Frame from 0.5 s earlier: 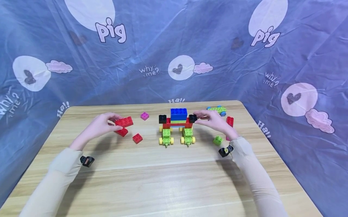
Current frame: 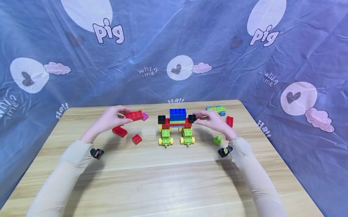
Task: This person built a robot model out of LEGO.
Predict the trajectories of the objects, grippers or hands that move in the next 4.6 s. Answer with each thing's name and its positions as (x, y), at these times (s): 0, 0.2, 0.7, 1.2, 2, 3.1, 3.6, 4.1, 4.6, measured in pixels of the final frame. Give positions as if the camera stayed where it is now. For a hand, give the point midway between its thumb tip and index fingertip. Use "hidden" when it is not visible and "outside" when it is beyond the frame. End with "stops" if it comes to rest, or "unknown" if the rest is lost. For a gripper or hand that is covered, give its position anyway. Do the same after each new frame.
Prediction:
long red brick: (134, 116) (139, 113) (152, 108) (163, 109) (168, 109) stops
left hand: (134, 117) (139, 114) (152, 109) (163, 109) (170, 109) (172, 109) (172, 110) (172, 110) (178, 109)

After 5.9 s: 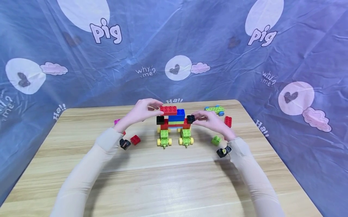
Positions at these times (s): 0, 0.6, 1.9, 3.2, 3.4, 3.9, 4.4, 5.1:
right hand: (196, 120) (196, 120) (202, 118) (231, 115) (232, 118) (233, 121) stops

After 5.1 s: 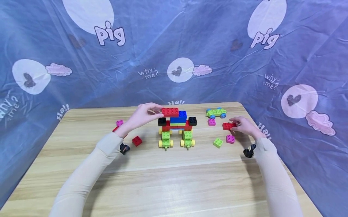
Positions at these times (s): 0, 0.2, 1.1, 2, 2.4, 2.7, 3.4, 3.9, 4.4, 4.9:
long red brick: (230, 126) (230, 126) (223, 117) (209, 109) (201, 109) (197, 109) (189, 111) stops
right hand: (235, 125) (234, 126) (227, 118) (212, 110) (204, 110) (200, 110) (190, 111) (188, 112) stops

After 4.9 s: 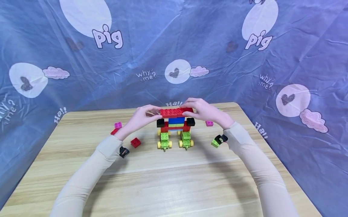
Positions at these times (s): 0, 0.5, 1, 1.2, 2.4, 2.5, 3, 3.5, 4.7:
left hand: (164, 113) (164, 114) (164, 113) (165, 113) (177, 112) (178, 112) (178, 112) (178, 112) (157, 111)
right hand: (184, 112) (183, 112) (183, 113) (183, 113) (183, 113) (183, 113) (183, 113) (184, 112) (192, 112)

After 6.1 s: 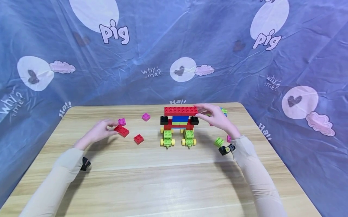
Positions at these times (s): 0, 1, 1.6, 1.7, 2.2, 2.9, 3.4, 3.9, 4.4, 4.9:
long red brick: (122, 131) (125, 133) (126, 133) (126, 132) (130, 120) (155, 103) (172, 101) (180, 105) (186, 107) (186, 108)
left hand: (120, 130) (121, 133) (121, 134) (121, 133) (121, 121) (144, 103) (161, 100) (171, 104) (177, 106) (179, 107)

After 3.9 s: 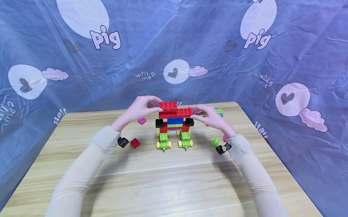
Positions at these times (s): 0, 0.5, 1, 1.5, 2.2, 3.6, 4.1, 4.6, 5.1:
long red brick: (168, 107) (174, 108) stops
left hand: (165, 106) (171, 108) stops
right hand: (193, 112) (193, 113) (193, 113) (193, 112) (193, 110) (184, 108) stops

